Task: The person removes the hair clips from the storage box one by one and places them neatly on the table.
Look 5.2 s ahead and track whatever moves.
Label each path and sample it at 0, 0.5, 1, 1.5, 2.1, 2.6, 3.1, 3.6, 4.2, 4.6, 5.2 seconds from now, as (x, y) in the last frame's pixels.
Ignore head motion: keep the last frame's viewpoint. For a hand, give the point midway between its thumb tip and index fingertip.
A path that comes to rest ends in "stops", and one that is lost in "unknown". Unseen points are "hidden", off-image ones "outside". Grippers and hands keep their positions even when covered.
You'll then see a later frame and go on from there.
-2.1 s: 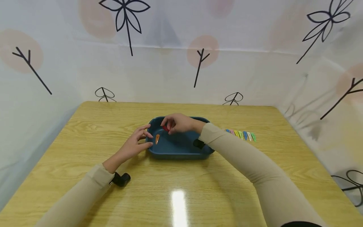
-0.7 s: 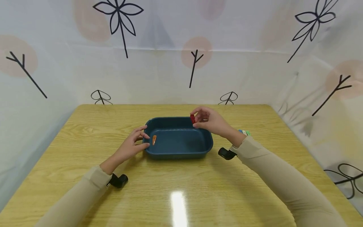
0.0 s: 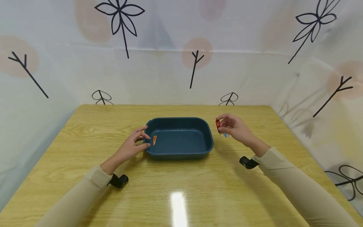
red hair clip: (218, 125) (229, 126) (237, 127) (244, 133) (254, 136) stops
right hand: (222, 124) (235, 124) (243, 127) (251, 131) (261, 135) (259, 134) (258, 134) (255, 128) (243, 122) (233, 119) (219, 117)

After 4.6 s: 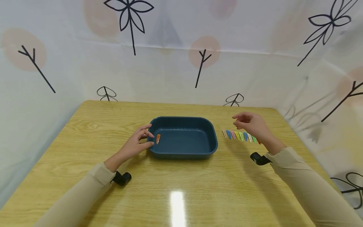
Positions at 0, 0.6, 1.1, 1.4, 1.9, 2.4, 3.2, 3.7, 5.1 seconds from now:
orange hair clip: (158, 139) (158, 139) (158, 139) (158, 139) (158, 139) (158, 139) (158, 138) (158, 137) (168, 120)
right hand: (239, 121) (224, 118) (209, 116) (199, 116) (183, 120) (168, 131) (160, 137) (161, 138) (172, 120)

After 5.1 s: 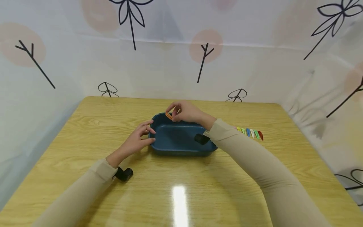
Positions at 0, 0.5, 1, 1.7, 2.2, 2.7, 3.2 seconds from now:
orange hair clip: (169, 117) (183, 115) (203, 118) (222, 123) (236, 127) (247, 127) (261, 130)
right hand: (173, 116) (188, 114) (208, 117) (227, 122) (241, 126) (254, 128) (266, 129)

